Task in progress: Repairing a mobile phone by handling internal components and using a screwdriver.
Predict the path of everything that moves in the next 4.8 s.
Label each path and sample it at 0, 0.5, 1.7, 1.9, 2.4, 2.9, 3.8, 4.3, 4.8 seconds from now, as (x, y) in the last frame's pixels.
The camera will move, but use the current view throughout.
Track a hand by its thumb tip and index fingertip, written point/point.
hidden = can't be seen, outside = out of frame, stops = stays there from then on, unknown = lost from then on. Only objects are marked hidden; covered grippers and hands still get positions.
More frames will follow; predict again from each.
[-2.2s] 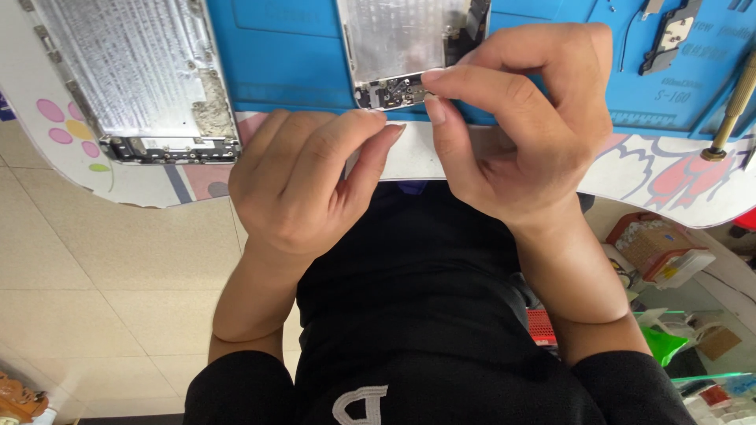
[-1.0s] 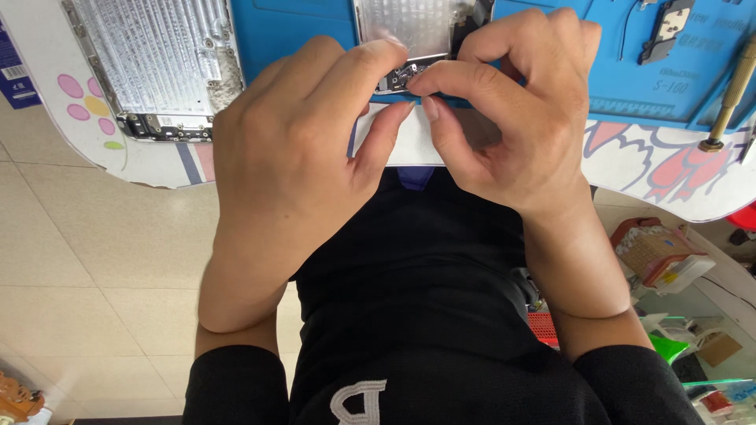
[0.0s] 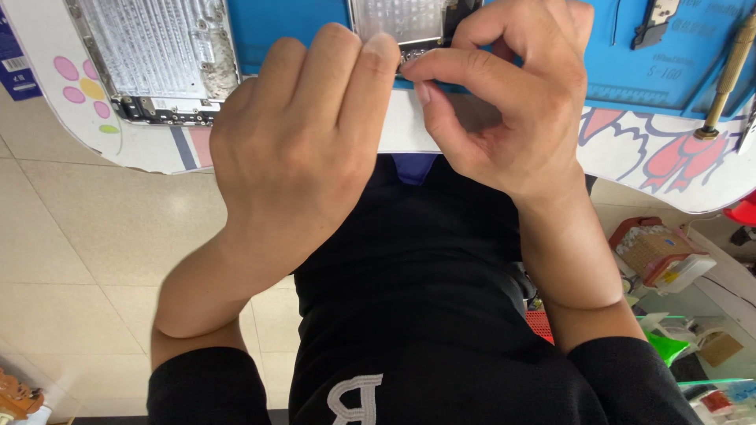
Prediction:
gold precision screwdriver: (728, 79) (728, 79) (728, 79) (728, 79) (728, 79) (728, 79) (728, 79) (744, 71) (755, 67)
left hand: (356, 68)/(375, 41) (356, 81)/(377, 44) (381, 106)/(390, 71) (372, 88)/(394, 60) (396, 103)/(391, 96) (401, 98)/(395, 102) (416, 110)/(414, 113) (551, 132)/(583, 122) (545, 134)/(575, 121)
right hand: (440, 102)/(423, 77) (443, 101)/(431, 81) (448, 99)/(426, 76) (449, 101)/(432, 77) (451, 101)/(433, 79) (450, 98)/(441, 72) (649, 119)/(692, 108) (722, 126)/outside (755, 108)/outside

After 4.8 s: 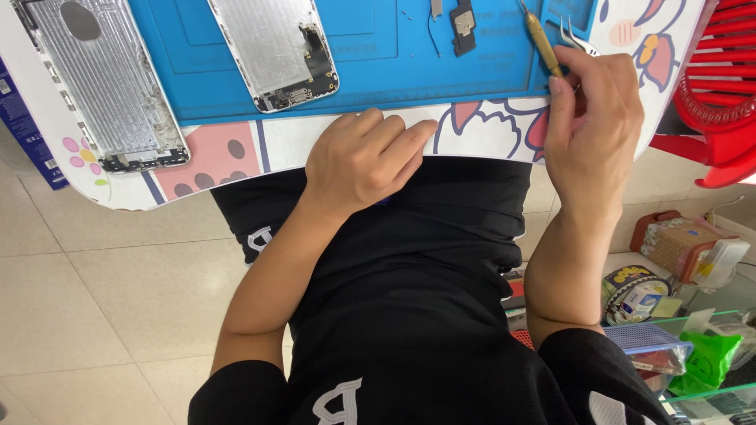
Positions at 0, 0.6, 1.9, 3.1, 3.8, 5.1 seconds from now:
gold precision screwdriver: (547, 53) (607, 65) (504, 37) stops
left hand: (419, 136)/(429, 121) (416, 138)/(424, 123) (416, 132)/(428, 115) (415, 133)/(428, 115) (408, 37)/(396, 14) (407, 27)/(395, 14)
right hand: (564, 82)/(562, 61) (618, 75)/(594, 83) (515, 33)/(519, 28) (516, 32)/(517, 27) (524, 33)/(520, 31) (517, 36)/(518, 31)

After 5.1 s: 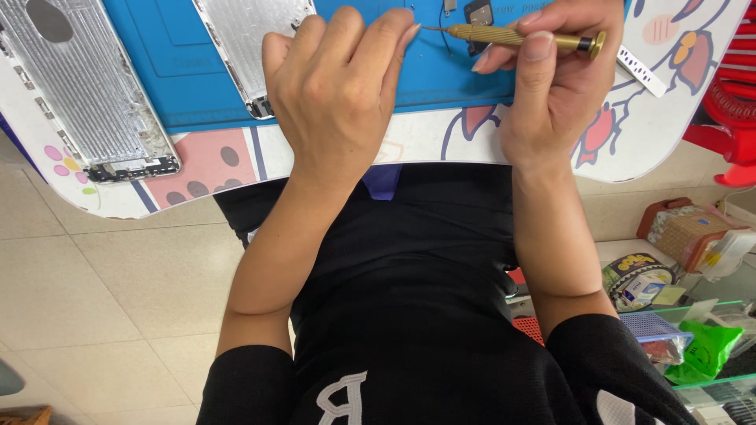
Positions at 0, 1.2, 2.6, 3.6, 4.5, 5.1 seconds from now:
gold precision screwdriver: (520, 38) (509, 88) (506, 96) (510, 94) (508, 93) (491, 100)
left hand: (412, 26)/(398, 12) (404, 123)/(379, 121) (415, 130)/(386, 118) (416, 132)/(392, 118) (316, 171)/(289, 144) (258, 138)/(254, 118)
right hand: (538, 38)/(539, 30) (568, 83)/(504, 79) (541, 95)/(496, 85) (538, 86)/(498, 82) (549, 88)/(503, 91) (531, 97)/(483, 96)

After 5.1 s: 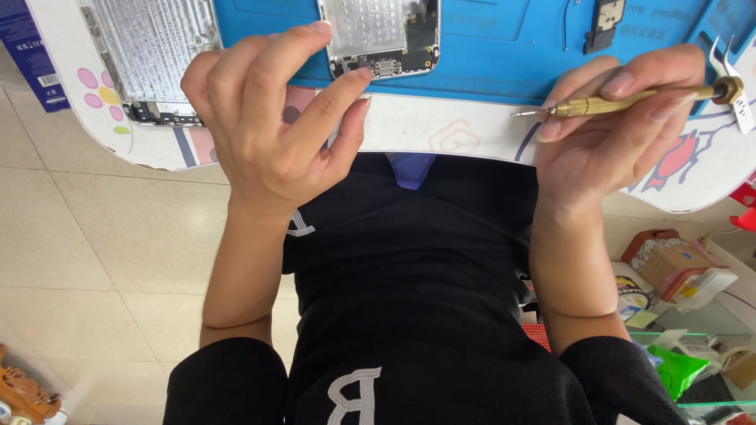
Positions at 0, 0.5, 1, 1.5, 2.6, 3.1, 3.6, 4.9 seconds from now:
gold precision screwdriver: (632, 102) (582, 96) (470, 39) (451, 43) (448, 42) (445, 44) (444, 44) (478, 46)
tiny silver screw: (514, 114) (457, 108) hidden hidden hidden hidden hidden hidden
left hand: (352, 97)/(364, 72) (347, 96)/(355, 71) (342, 112)/(341, 82) (332, 106)/(329, 79) (295, 66)/(317, 63) (298, 75)/(312, 75) (306, 77)/(307, 76) (318, 114)/(323, 73)
right hand: (690, 105)/(619, 96) (616, 97)/(566, 87) (456, 36)/(435, 42) (437, 47)/(421, 48) (431, 52)/(413, 50) (429, 49)/(413, 52) (433, 63)/(412, 49) (478, 56)/(453, 42)

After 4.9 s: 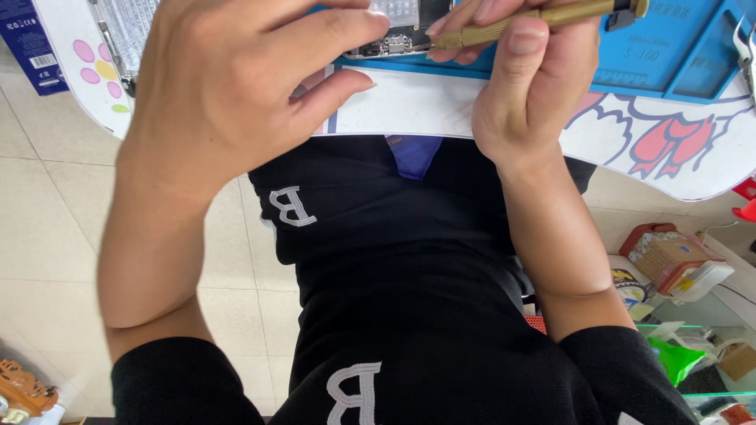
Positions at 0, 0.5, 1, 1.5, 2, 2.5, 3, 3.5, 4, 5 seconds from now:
gold precision screwdriver: (527, 24) (540, 36) (540, 33) (543, 35) (545, 41) (541, 41) (545, 37) (538, 37) (540, 36) (511, 24)
left hand: (348, 97)/(359, 52) (432, 88)/(414, 52) (431, 87)/(416, 73) (424, 81)/(418, 69) (424, 72)/(404, 67) (428, 73)/(408, 67) (427, 74)/(406, 72) (424, 72)/(407, 73) (427, 72)/(409, 72) (331, 66)/(354, 55)
right hand: (532, 33)/(494, 20) (547, 48)/(520, 14) (537, 49)/(511, 15) (548, 53)/(514, 19) (546, 58)/(514, 24) (540, 56)/(511, 23) (545, 58)/(513, 24) (539, 55)/(506, 22) (541, 53)/(509, 20) (509, 32)/(483, 14)

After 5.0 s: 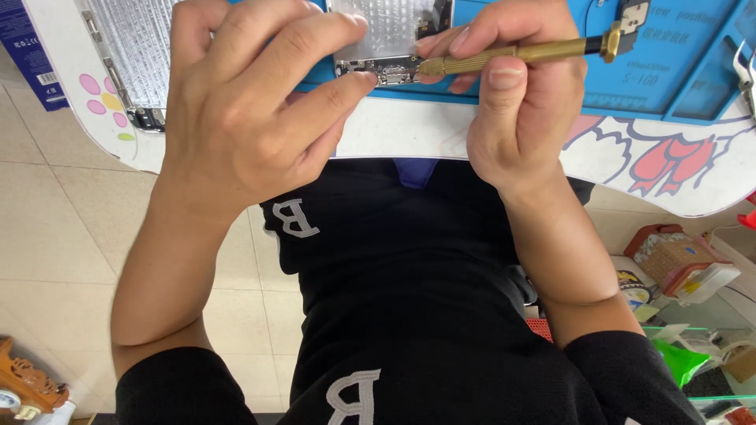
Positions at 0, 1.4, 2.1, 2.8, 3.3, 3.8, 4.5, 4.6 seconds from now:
gold precision screwdriver: (508, 57) (496, 49) (488, 35) (482, 75) (484, 72) (463, 99) (448, 84) (448, 95)
left hand: (328, 94)/(351, 84) (310, 62)/(298, 72) (306, 77)/(316, 77) (311, 79)/(318, 77) (314, 79)/(316, 74) (309, 77)/(310, 76) (301, 79)/(304, 86) (306, 81)/(305, 92)
right hand: (505, 69)/(481, 44) (488, 51)/(463, 44) (448, 68)/(452, 46) (416, 78)/(437, 68) (425, 83)/(436, 65) (391, 110)/(419, 76) (380, 111)/(409, 86) (401, 123)/(403, 96)

